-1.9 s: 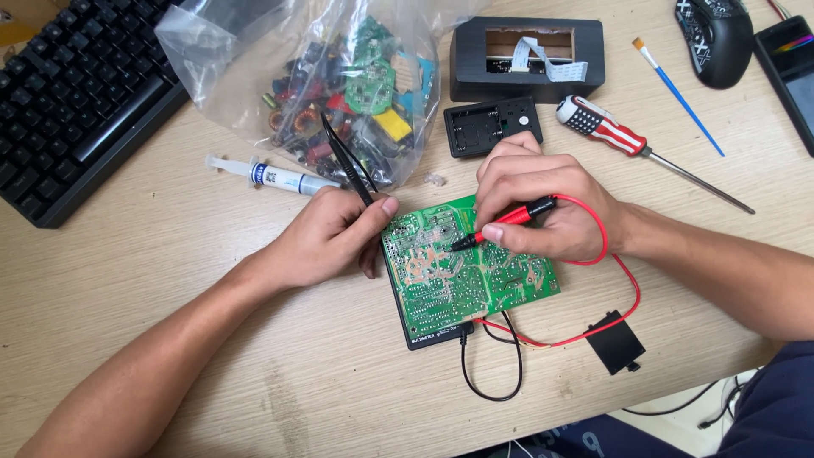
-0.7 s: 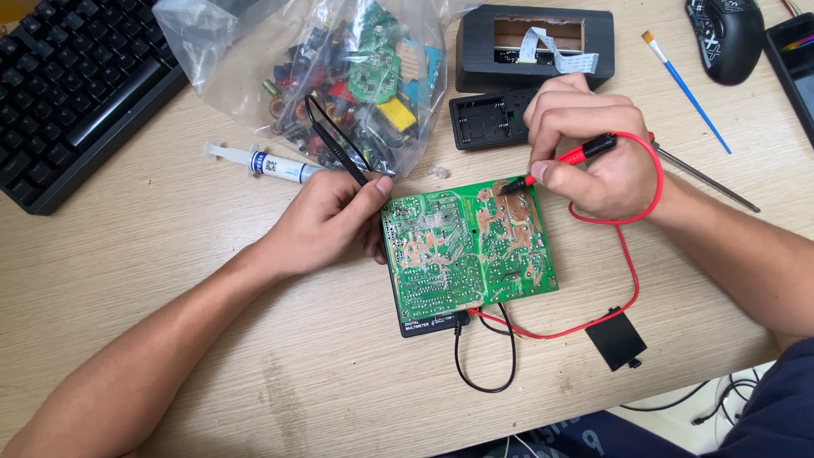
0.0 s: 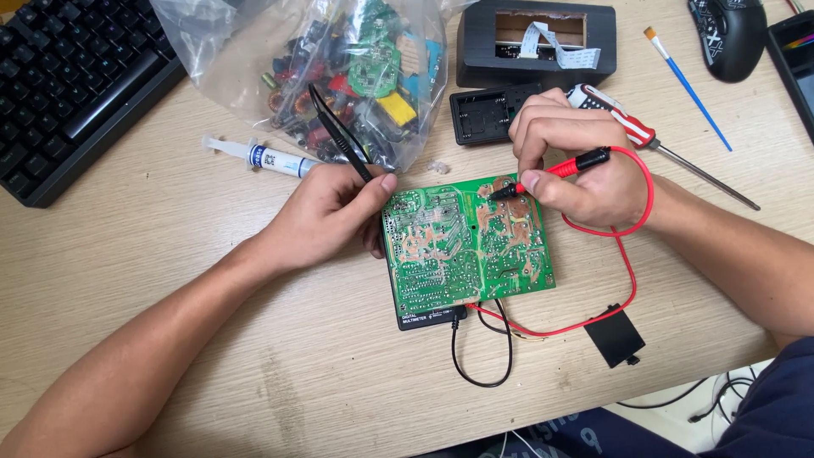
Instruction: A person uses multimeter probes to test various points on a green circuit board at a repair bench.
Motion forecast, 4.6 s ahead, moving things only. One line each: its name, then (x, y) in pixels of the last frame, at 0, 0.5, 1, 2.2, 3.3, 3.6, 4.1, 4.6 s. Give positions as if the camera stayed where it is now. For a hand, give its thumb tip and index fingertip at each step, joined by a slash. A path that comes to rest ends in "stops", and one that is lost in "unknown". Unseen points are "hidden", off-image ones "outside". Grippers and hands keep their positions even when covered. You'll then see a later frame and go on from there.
red multimeter probe: (553, 172) (551, 179) (576, 160) (576, 173) (582, 161) (579, 173) (575, 186) (567, 188)
black multimeter probe: (347, 150) (368, 150) (363, 146) (354, 141) (358, 139) (386, 133) (400, 137) (429, 156)
left hand: (396, 179)/(376, 238) (405, 190)/(377, 222) (405, 189)/(373, 229) (387, 167)/(373, 234) (389, 169)/(370, 228) (388, 170)/(372, 224) stops
right hand: (517, 172)/(536, 183) (518, 176)/(535, 185) (546, 168)/(561, 172) (539, 177)/(566, 182) (551, 166)/(572, 171) (544, 179)/(566, 186) (539, 188)/(565, 193) (542, 167)/(545, 194)

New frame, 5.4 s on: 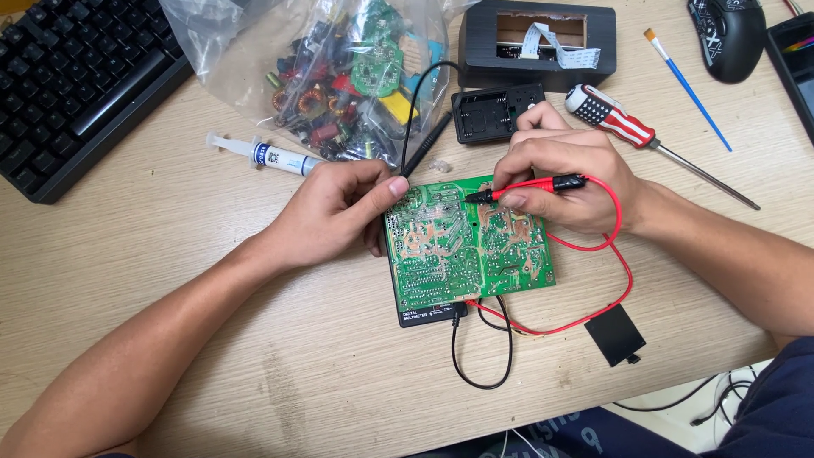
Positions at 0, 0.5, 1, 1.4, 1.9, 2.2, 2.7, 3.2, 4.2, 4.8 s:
red multimeter probe: (528, 188) (522, 193) (499, 217) (497, 220) (499, 228) (504, 228) (508, 228) (523, 226) stops
black multimeter probe: (427, 144) (429, 149) (373, 141) (354, 146) (355, 143) (354, 153) (327, 178) (327, 178) (329, 185) (330, 186)
left hand: (405, 182)/(380, 219) (405, 187)/(377, 218) (396, 181)/(373, 219) (385, 183)/(370, 234) (384, 179)/(398, 199) (382, 190)/(386, 191) (391, 175)/(381, 198) (391, 176)/(374, 221) (403, 192)/(368, 226) (405, 195)/(374, 227)
right hand: (505, 204)/(500, 187) (496, 208)/(494, 192) (476, 238)/(471, 213) (478, 235)/(465, 219) (481, 245)/(465, 228) (484, 247)/(474, 233) (486, 244)/(480, 231) (497, 233)/(497, 232) stops

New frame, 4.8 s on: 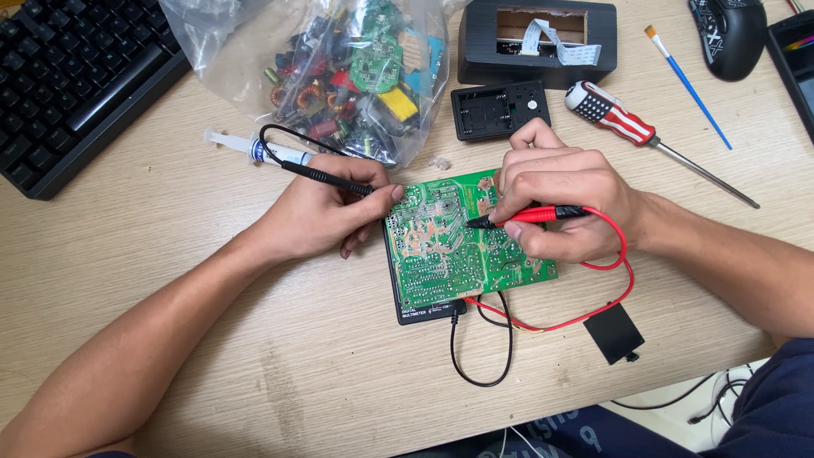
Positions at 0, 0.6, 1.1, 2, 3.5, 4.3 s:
red multimeter probe: (528, 216) (530, 220) (531, 226) (533, 231) (529, 243) (523, 248)
right hand: (499, 224)/(498, 223) (505, 230)/(500, 229) (506, 237)/(501, 238) (507, 242)/(503, 245) (503, 253)/(499, 258) (495, 260)/(489, 261)

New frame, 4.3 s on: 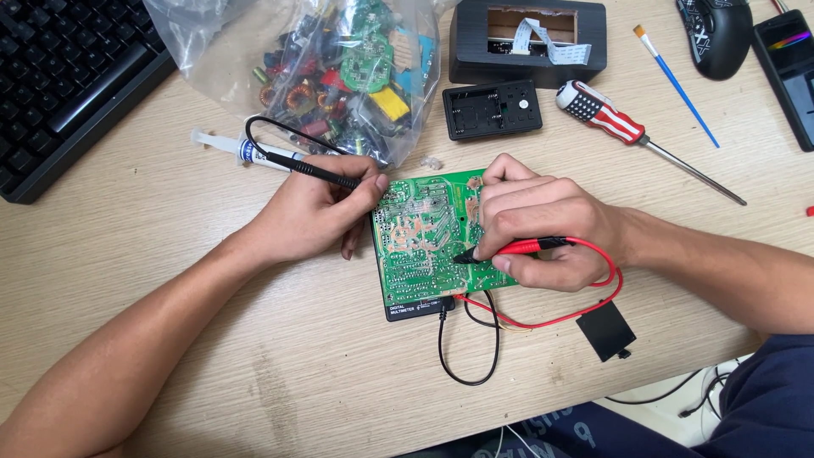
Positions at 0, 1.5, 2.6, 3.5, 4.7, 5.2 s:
red multimeter probe: (515, 248) (499, 248) (489, 240) (487, 263) (492, 252) (495, 246)
right hand: (487, 261)/(481, 262) (479, 261)/(465, 255) (473, 255)/(454, 245) (475, 281)/(451, 268) (477, 270)/(459, 259) (476, 263)/(464, 254)

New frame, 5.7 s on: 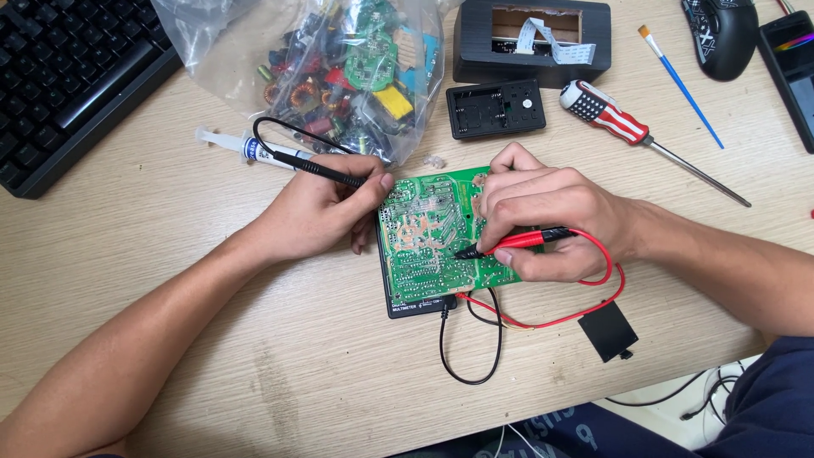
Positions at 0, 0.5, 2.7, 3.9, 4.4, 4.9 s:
red multimeter probe: (514, 242) (561, 223) (547, 177) (487, 212) (478, 209) (489, 190)
left hand: (393, 177)/(368, 215) (393, 178)/(371, 215) (395, 187)/(368, 220) (396, 186)/(370, 217) (392, 183)/(368, 215) (394, 173)/(386, 203)
right hand: (491, 252)/(488, 254) (521, 221)/(527, 243) (510, 186)/(505, 182) (471, 222)/(455, 206) (463, 220)/(446, 203) (465, 200)/(462, 192)

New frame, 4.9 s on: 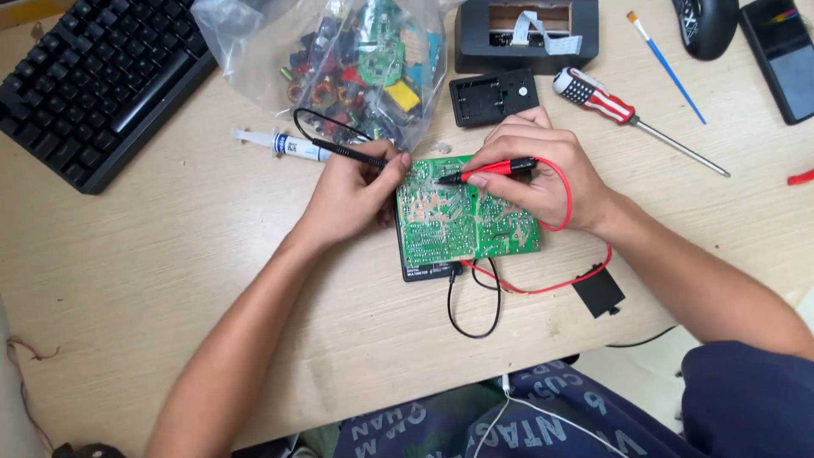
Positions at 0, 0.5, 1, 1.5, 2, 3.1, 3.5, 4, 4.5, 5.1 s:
red multimeter probe: (490, 170) (495, 191) (498, 199) (501, 197) (493, 186) (496, 196) (506, 182) (491, 191) (490, 192) (505, 206)
black multimeter probe: (352, 154) (349, 160) (341, 159) (343, 154) (347, 148) (346, 160) (344, 162) (344, 164) stops
left hand: (407, 159)/(400, 185) (402, 162)/(400, 186) (389, 154)/(381, 195) (392, 154)/(378, 197) (397, 153)/(375, 198) (395, 162)/(375, 194) stops
right hand: (469, 179)/(467, 173) (476, 200)/(472, 189) (483, 206)/(475, 191) (486, 211)/(476, 193) (479, 204)/(468, 186) (478, 202)/(479, 192) (489, 186)/(489, 179) (474, 196)/(470, 187) (474, 197)/(469, 188) (488, 205)/(483, 204)

